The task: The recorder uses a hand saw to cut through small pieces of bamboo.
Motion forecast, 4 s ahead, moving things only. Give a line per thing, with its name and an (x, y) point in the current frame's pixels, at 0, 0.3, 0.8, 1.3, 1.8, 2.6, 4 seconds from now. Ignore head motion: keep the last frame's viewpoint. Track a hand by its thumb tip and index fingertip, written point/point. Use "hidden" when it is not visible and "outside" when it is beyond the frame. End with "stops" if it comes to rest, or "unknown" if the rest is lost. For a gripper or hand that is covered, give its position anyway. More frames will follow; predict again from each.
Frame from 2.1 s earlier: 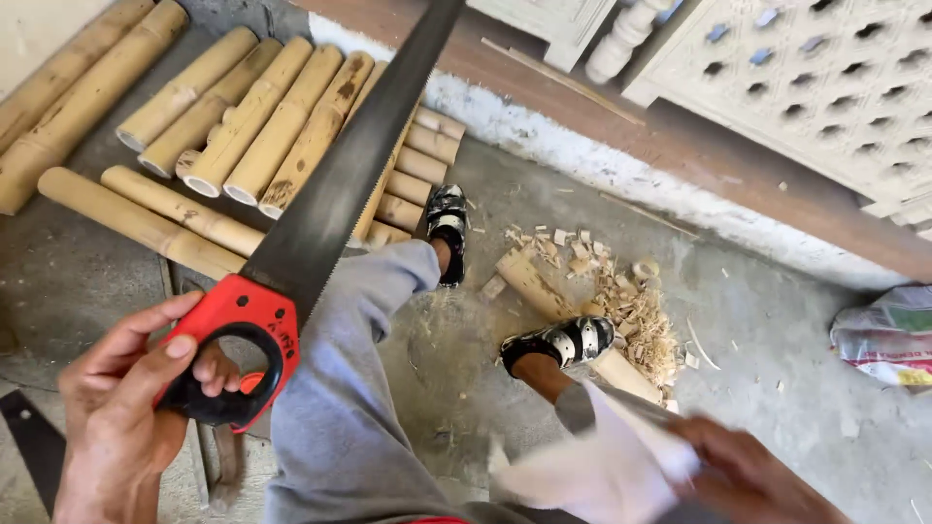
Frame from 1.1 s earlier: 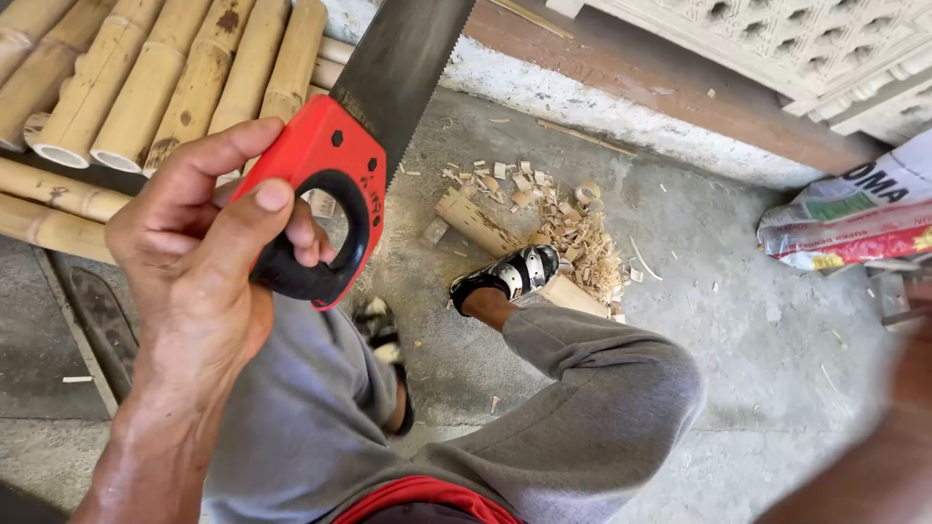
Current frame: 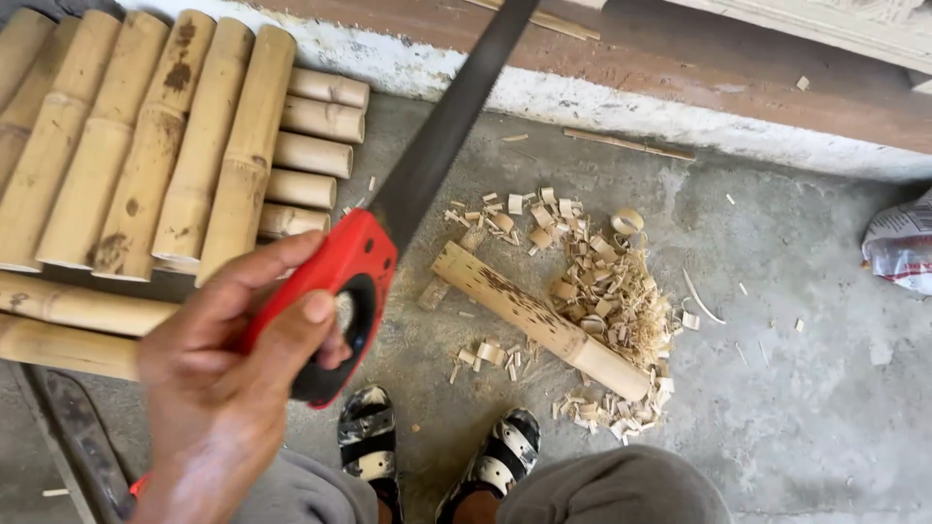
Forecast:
hand saw with red handle: (400, 204) (351, 200) (350, 259) (252, 341) (181, 406) (157, 511) (388, 364)
short bamboo tube with dark speckles: (542, 322) (542, 322) (559, 310) outside outside outside (538, 278)
left hand: (320, 299)/(311, 247) (265, 306)/(248, 254) (262, 373)/(251, 336) outside/(114, 465) outside outside (361, 436)/(354, 419)
right hand: (582, 332)/(570, 337) (568, 339)/(543, 351) (607, 313)/(589, 310) outside outside outside (507, 289)/(512, 243)

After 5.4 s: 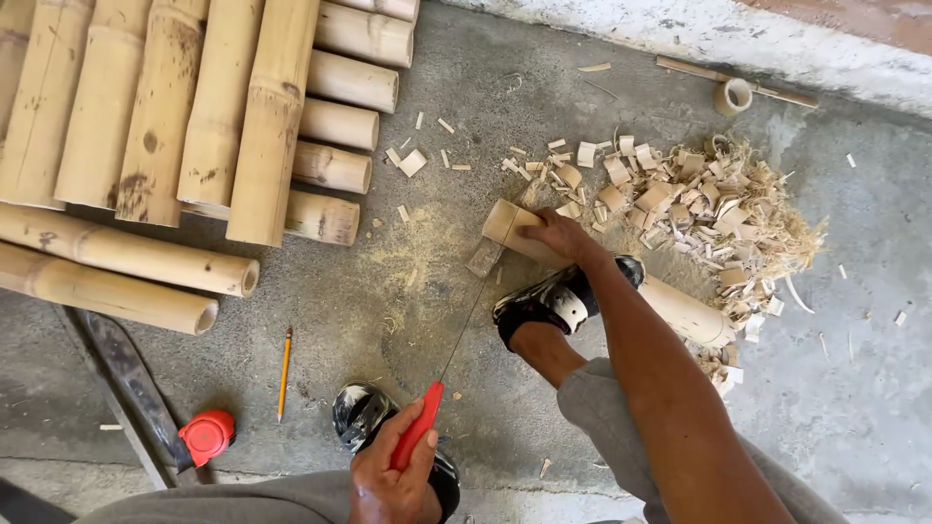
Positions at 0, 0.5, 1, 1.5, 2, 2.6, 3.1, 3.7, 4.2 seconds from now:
hand saw with red handle: (454, 349) (458, 347) (440, 371) (480, 299) (451, 355) (438, 359) (450, 354) (448, 356) (477, 291)
left hand: (430, 432)/(412, 402) (429, 434)/(413, 401) (395, 479)/(385, 448) (452, 381)/(442, 351) (412, 442)/(402, 413) (390, 454)/(383, 428) (415, 446)/(404, 418) (412, 447)/(402, 419) (442, 364)/(437, 343)

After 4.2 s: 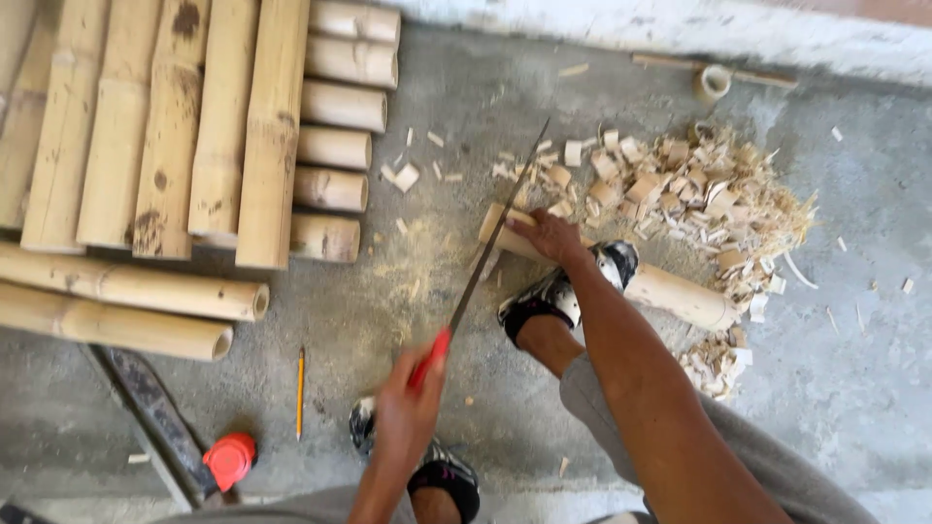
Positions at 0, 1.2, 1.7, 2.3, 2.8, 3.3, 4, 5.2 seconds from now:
hand saw with red handle: (469, 291) (443, 359) (447, 351) (435, 367) (449, 348) (481, 268) (471, 291) (482, 271)
left hand: (440, 364)/(435, 345) (415, 436)/(406, 413) (417, 433)/(406, 409) (398, 454)/(389, 433) (416, 437)/(405, 414) (461, 306)/(455, 295) (446, 351)/(441, 335) (460, 336)/(454, 324)
right hand: (506, 222)/(529, 216) (527, 265)/(541, 223) (528, 263)/(541, 222) (527, 270)/(539, 225) (530, 263)/(542, 222) stops

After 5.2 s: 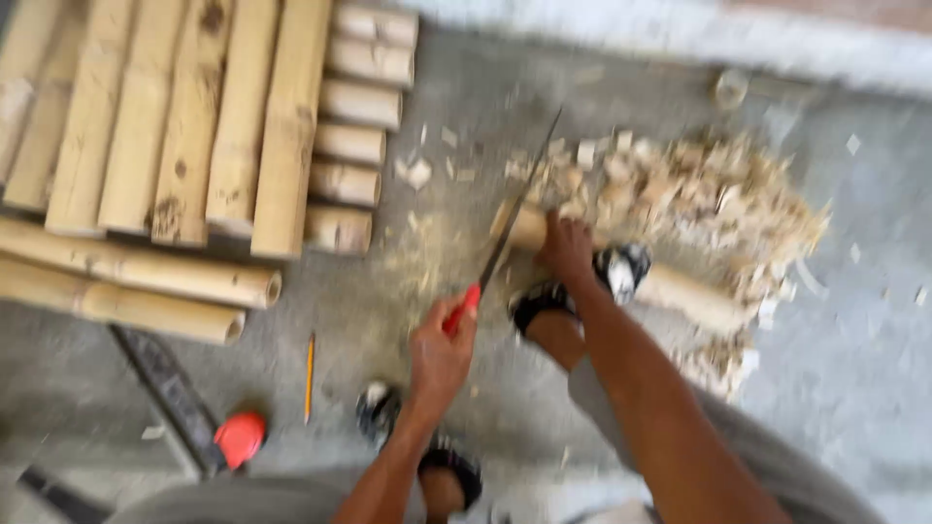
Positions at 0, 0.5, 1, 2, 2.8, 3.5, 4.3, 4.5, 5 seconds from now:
hand saw with red handle: (492, 262) (474, 311) (475, 298) (492, 230) (482, 278) (444, 358) (486, 265) (463, 332) (459, 347)
short bamboo tube with dark speckles: (617, 269) (614, 270) (613, 263) (619, 245) (611, 269) stops
left hand: (469, 325)/(463, 314) (446, 382)/(437, 362) (447, 371)/(439, 352) (464, 293)/(459, 279) (462, 338)/(455, 325) (400, 444)/(393, 423) (463, 317)/(459, 307) (432, 408)/(423, 388) (427, 429)/(423, 405)

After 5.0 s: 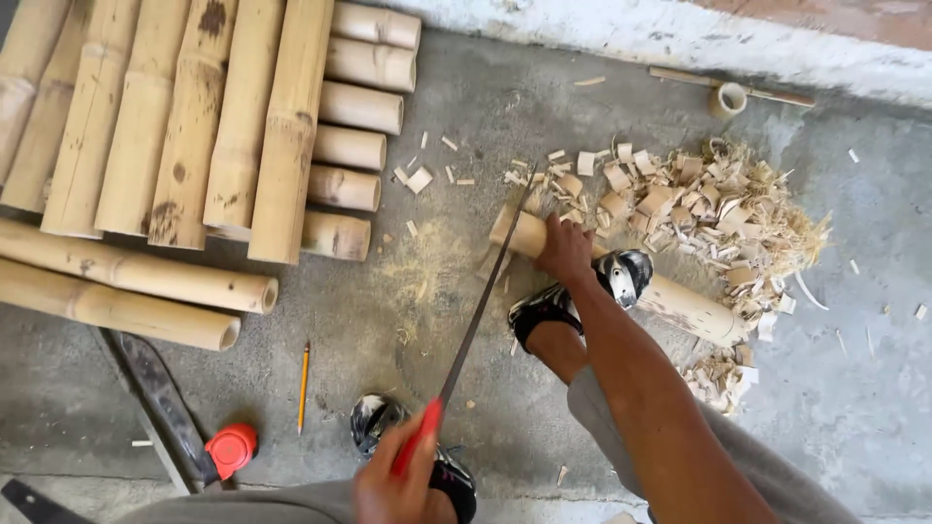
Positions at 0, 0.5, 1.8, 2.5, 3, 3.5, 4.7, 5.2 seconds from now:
hand saw with red handle: (460, 357) (492, 275) (490, 286) (465, 371) (462, 371) (463, 360) (465, 347) (469, 334)
left hand: (427, 439)/(423, 414) (470, 327)/(463, 313) (469, 345)/(463, 332) (435, 455)/(422, 432) (431, 459)/(423, 436) (436, 441)/(428, 420) (440, 426)/(431, 405) (442, 410)/(430, 388)

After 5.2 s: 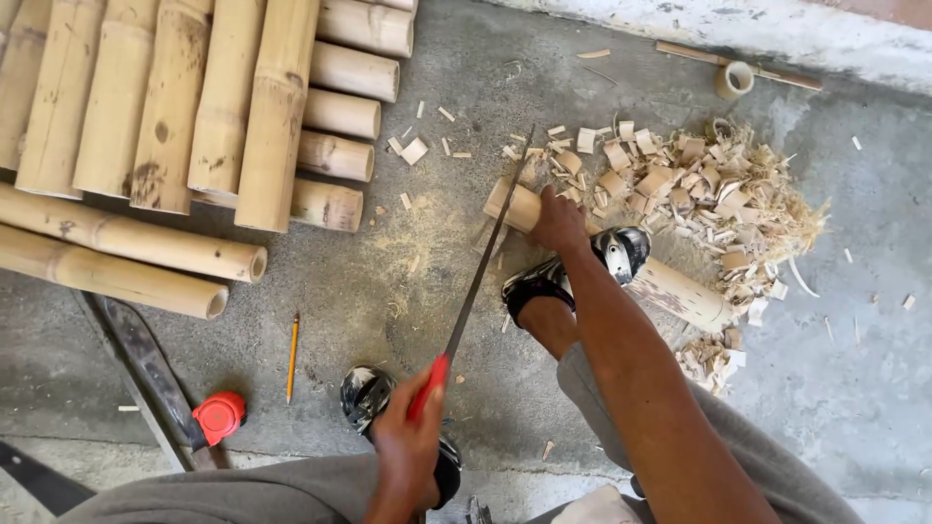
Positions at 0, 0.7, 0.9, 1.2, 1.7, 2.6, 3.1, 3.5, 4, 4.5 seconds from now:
hand saw with red handle: (465, 313) (431, 307) (444, 306) (452, 310) (447, 323) (446, 320) (469, 275) (469, 287) (477, 279) (448, 350)
short bamboo tube with dark speckles: (607, 259) (609, 251) (609, 251) (611, 247) (613, 247) (612, 251) (612, 246) (622, 243) (614, 252) (613, 253)
left hand: (437, 390)/(424, 367) (391, 401)/(380, 374) (406, 394)/(393, 369) (419, 388)/(409, 364) (412, 402)/(402, 380) (411, 397)/(403, 376) (442, 337)/(437, 325) (437, 366)/(427, 347) (450, 342)/(440, 327) (414, 438)/(403, 415)
right hand: (530, 242)/(544, 201) (536, 237)/(547, 195) (539, 234)/(544, 195) (544, 228)/(547, 196) (534, 238)/(549, 196) (534, 242)/(550, 196) (533, 238)/(550, 196) (536, 235)/(553, 191) (525, 238)/(552, 196) (534, 246)/(546, 206)

